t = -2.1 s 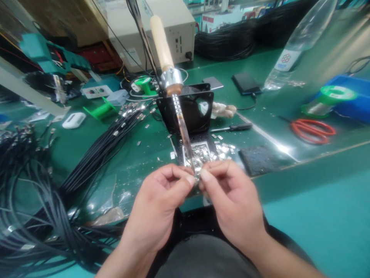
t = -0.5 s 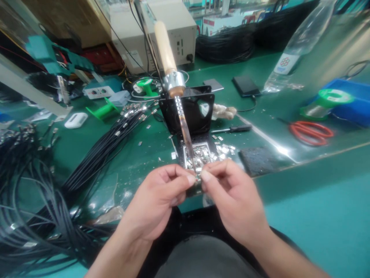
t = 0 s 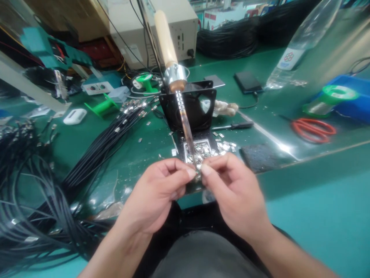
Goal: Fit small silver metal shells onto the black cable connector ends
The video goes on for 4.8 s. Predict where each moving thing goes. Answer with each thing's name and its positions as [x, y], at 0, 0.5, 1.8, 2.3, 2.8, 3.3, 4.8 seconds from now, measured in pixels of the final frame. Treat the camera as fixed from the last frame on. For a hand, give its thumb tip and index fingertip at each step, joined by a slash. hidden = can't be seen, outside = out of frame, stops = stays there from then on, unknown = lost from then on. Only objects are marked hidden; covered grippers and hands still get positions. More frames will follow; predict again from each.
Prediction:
black cable with silver connector end: [197, 175] [198, 176] [198, 178] [209, 211] [211, 216] [210, 213] [219, 228]
left hand: [200, 170]/[189, 180] [200, 170]/[189, 179] [203, 177]/[191, 186] [212, 213]/[208, 219] [215, 221]/[209, 241] [213, 217]/[211, 238] [218, 235]/[220, 245]
right hand: [203, 165]/[205, 173] [203, 166]/[206, 174] [203, 174]/[206, 182] [217, 198]/[224, 214] [213, 202]/[222, 216] [212, 200]/[221, 212] [227, 216]/[235, 233]

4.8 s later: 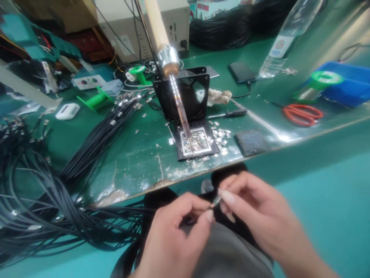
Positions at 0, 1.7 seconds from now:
black cable with silver connector end: [214, 204] [214, 216]
red-handled scissors: [300, 114] [283, 214]
left hand: [214, 211]/[216, 219] [205, 208]/[206, 232]
right hand: [222, 192]/[229, 206] [264, 229]/[282, 216]

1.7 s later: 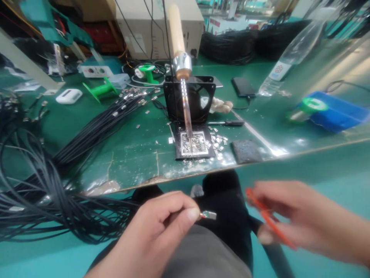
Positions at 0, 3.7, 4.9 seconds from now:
red-handled scissors: [268, 219] [287, 118] [287, 118]
right hand: [250, 232]/[267, 222] [212, 169]/[210, 178] [202, 161]/[199, 169]

